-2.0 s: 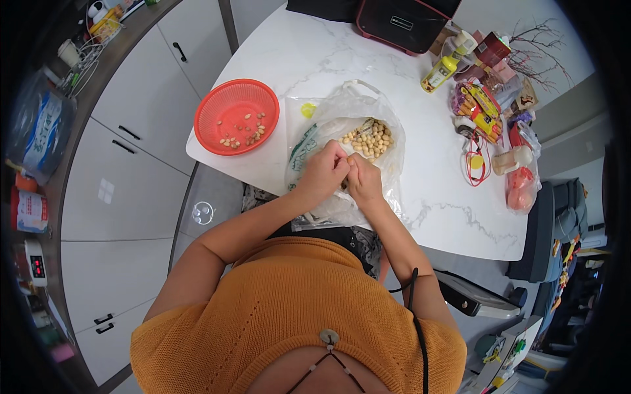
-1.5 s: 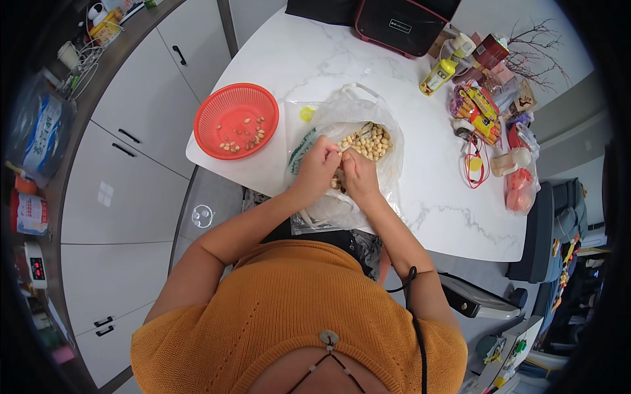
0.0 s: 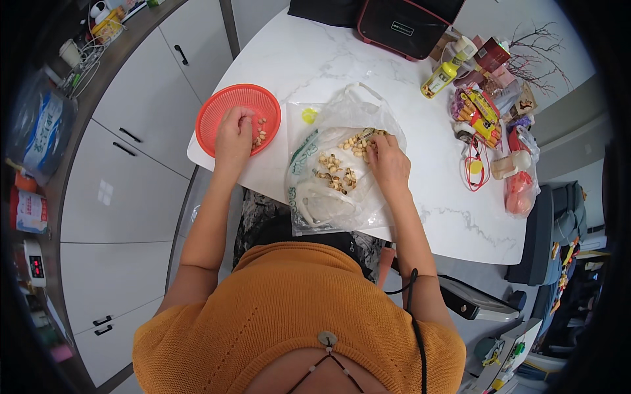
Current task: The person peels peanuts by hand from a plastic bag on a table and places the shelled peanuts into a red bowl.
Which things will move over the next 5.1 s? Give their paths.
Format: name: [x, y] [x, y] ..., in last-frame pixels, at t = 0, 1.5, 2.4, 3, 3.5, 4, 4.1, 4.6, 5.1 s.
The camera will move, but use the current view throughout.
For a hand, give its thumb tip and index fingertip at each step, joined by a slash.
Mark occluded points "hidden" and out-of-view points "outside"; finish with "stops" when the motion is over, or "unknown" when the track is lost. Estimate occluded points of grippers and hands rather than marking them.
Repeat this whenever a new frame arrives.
left hand: [247, 117]/[250, 113] [338, 163]/[341, 156] [337, 164]/[337, 159] [337, 165]/[341, 158] [332, 161]/[332, 157] [334, 168]/[332, 166] stops
right hand: [371, 148]/[375, 144] [343, 163]/[343, 159] [341, 165]/[341, 161] [345, 162]/[343, 160] [339, 168]/[341, 154] [340, 168]/[341, 162] stops

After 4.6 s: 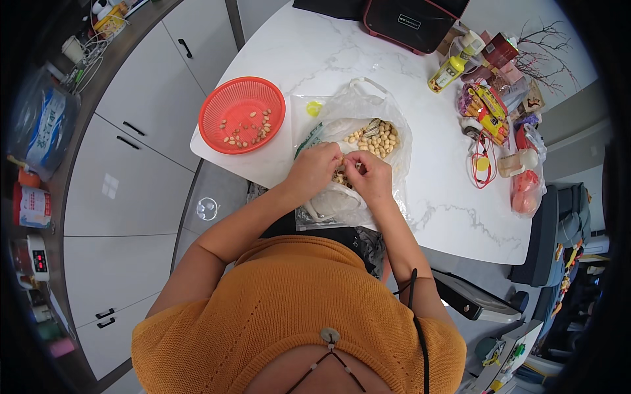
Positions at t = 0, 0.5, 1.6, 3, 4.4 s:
left hand: [336, 161]/[335, 157] [337, 160]/[336, 158] [341, 155]/[346, 152] [336, 152]/[345, 145] [318, 142]/[328, 125]
right hand: [347, 163]/[349, 160] [348, 161]/[350, 158] [353, 157]/[353, 153] [356, 159]/[355, 155] [367, 147]/[366, 144]

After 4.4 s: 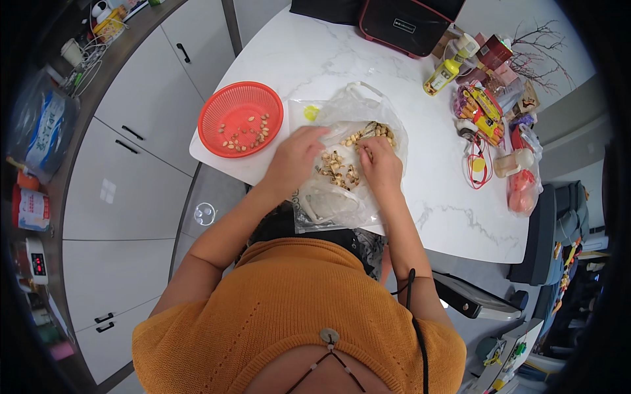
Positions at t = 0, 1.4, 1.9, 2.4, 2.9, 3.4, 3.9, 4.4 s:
pale peanut: [359, 147] [351, 152] [349, 154] [347, 154] [345, 154] [339, 153] stops
left hand: [316, 145]/[325, 128] [342, 157]/[344, 148] [344, 159]/[345, 150] [343, 159]/[343, 151] [341, 160]/[342, 153] [337, 160]/[338, 153] [333, 161]/[332, 160] [336, 159]/[339, 152]
right hand: [364, 150]/[363, 147] [357, 149]/[358, 147] [354, 150]/[353, 153] [350, 152]/[351, 157] [350, 154]/[346, 158] [349, 152]/[347, 147] [350, 153]/[345, 152] [350, 153]/[345, 152]

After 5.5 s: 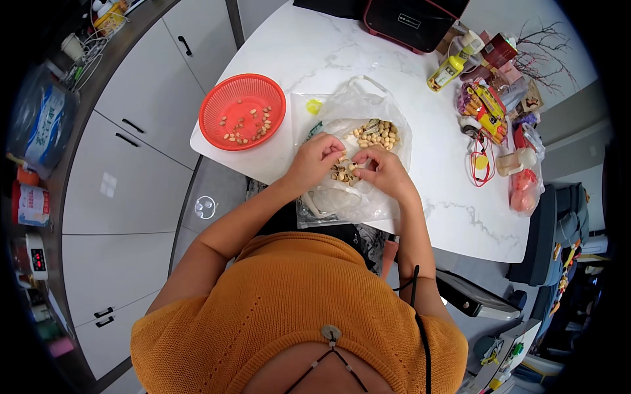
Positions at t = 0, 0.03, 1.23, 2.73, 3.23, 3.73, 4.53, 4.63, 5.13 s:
pale peanut: [342, 158] [342, 157] [343, 152] [328, 140] [330, 139] [332, 150] hidden hidden hidden
left hand: [340, 154]/[341, 150] [340, 154]/[340, 150] [343, 156]/[344, 151] [326, 139]/[334, 132] [327, 141]/[335, 134] [328, 147]/[338, 138] [274, 114]/[276, 103] [293, 121]/[294, 109] [342, 154]/[346, 144]
right hand: [358, 171]/[359, 162] [357, 171]/[358, 163] [350, 156]/[345, 140] [356, 152]/[351, 146] [356, 153]/[351, 147] [360, 147]/[357, 143] [348, 143]/[351, 141] [350, 146]/[350, 145] [351, 152]/[347, 154]

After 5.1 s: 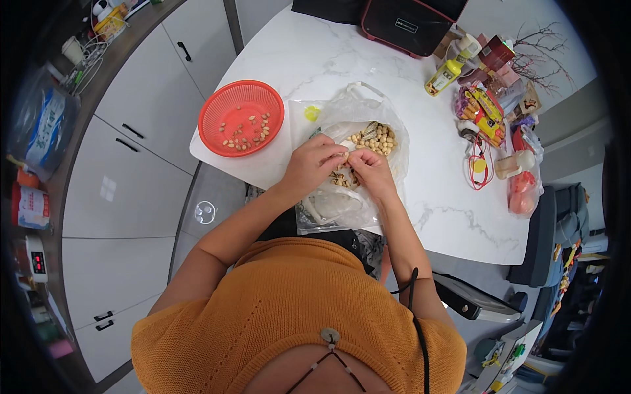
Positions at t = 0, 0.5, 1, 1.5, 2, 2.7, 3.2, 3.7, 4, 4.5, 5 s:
pale peanut: [347, 154] [337, 156] [340, 157] [340, 157] [340, 158] [326, 146] [325, 147] [329, 146] [328, 150] hidden hidden
left hand: [340, 160]/[344, 149] [336, 162]/[335, 156] [334, 160]/[332, 156] [335, 161]/[334, 156] [334, 160]/[335, 157] [324, 145]/[331, 138] [323, 146]/[332, 140] [325, 147]/[333, 140] [329, 153]/[336, 146] [293, 121]/[297, 116] [285, 122]/[284, 114]
right hand: [349, 158]/[346, 159] [352, 154]/[348, 157] [346, 159]/[343, 161] [346, 159]/[344, 161] [344, 160]/[344, 160] [349, 157]/[349, 153] [349, 157]/[349, 153] [350, 157]/[350, 153] [355, 153]/[357, 149] [355, 144]/[362, 138] [357, 147]/[360, 142]

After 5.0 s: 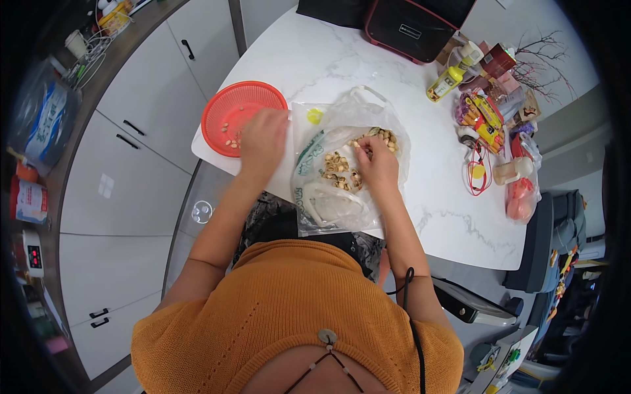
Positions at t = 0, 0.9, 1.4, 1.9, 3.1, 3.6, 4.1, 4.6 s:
pale peanut: [356, 144] [346, 159] stops
left hand: [288, 124]/[287, 115] [342, 163]/[342, 158] [342, 162]/[342, 157] [339, 160]/[339, 155] [339, 162]/[339, 161] [340, 163]/[339, 158] [341, 160]/[340, 160] [339, 156]/[341, 153]
right hand: [358, 150]/[361, 145] [348, 162]/[349, 160] [347, 161]/[344, 159] [351, 157]/[347, 158] [346, 161]/[347, 164] unknown

